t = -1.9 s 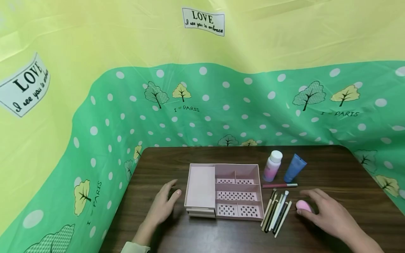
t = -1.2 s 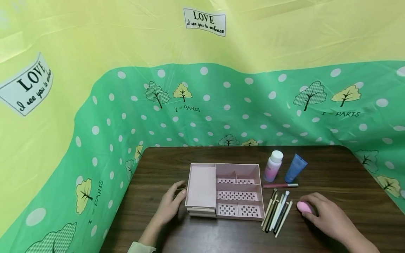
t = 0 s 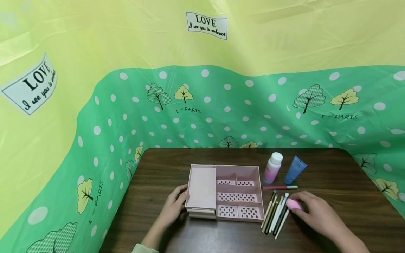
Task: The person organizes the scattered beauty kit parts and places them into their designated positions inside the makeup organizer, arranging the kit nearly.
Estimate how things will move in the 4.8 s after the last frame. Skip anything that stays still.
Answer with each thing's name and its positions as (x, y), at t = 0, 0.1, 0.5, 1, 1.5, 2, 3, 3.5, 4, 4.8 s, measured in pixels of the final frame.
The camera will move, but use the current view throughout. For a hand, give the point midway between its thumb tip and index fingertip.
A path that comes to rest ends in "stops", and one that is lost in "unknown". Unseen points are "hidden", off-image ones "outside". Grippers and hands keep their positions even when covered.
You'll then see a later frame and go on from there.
pink makeup sponge: (294, 204) (292, 203) (283, 201) (277, 197) (264, 194) (249, 195) (229, 207) (225, 210) (227, 211) (229, 210)
right hand: (298, 205) (296, 204) (288, 202) (281, 198) (268, 195) (255, 197) (234, 207) (232, 211) (233, 210) (249, 200)

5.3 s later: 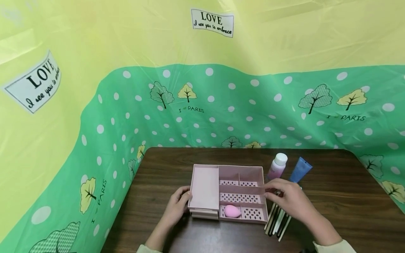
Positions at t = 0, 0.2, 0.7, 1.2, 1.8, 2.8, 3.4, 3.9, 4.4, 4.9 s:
red cosmetic stick with silver end: (284, 189) (284, 189) (284, 189) (279, 188) (278, 188) (278, 189) (277, 186) (277, 184) (270, 183) (257, 185)
right hand: (271, 193) (276, 192) (282, 191) (287, 189) (288, 190) (287, 191) (284, 188) (285, 185) (278, 184) (263, 187)

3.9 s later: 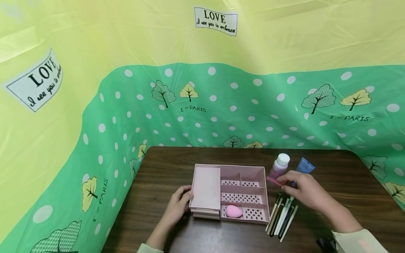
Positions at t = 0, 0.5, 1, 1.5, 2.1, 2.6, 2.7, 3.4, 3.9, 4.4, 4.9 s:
red cosmetic stick with silver end: (280, 185) (273, 183) (259, 186) (247, 187) (241, 191) (240, 196) (240, 196) (240, 200) (240, 200) (244, 196) (244, 196)
right hand: (287, 186) (280, 185) (265, 187) (253, 188) (247, 192) (247, 197) (246, 198) (246, 200) (246, 198) (248, 197) (253, 195)

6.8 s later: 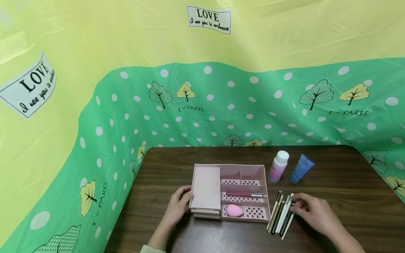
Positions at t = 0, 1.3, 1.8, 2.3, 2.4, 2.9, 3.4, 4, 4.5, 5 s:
cream-handled makeup brush: (290, 221) (295, 220) (303, 220) (307, 220) (307, 219) (301, 212) (292, 206) (277, 199) (263, 194) (248, 193)
right hand: (299, 206) (302, 206) (303, 205) (306, 205) (307, 204) (302, 197) (293, 192) (277, 185) (264, 180) (250, 179)

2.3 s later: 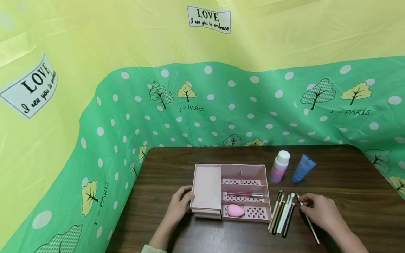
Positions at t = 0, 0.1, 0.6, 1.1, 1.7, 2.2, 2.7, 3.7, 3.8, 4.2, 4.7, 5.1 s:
cream-handled makeup brush: (309, 220) (308, 219) (302, 212) (294, 205) (278, 199) (264, 194) (249, 193) (223, 191) (221, 190) (219, 188) (211, 188) (212, 188)
right hand: (308, 205) (308, 204) (304, 197) (294, 192) (278, 185) (265, 180) (251, 179) (227, 175) (226, 174) stops

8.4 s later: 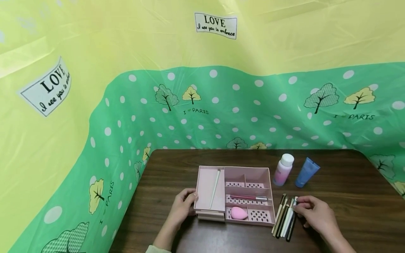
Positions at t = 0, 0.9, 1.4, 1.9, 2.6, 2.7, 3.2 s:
black-handled makeup brush: (292, 224) (295, 224) (298, 224) (295, 218) (286, 209) (285, 209) (278, 208)
right hand: (303, 204) (302, 211) (305, 211) (303, 202) (290, 191) (288, 189) (278, 183)

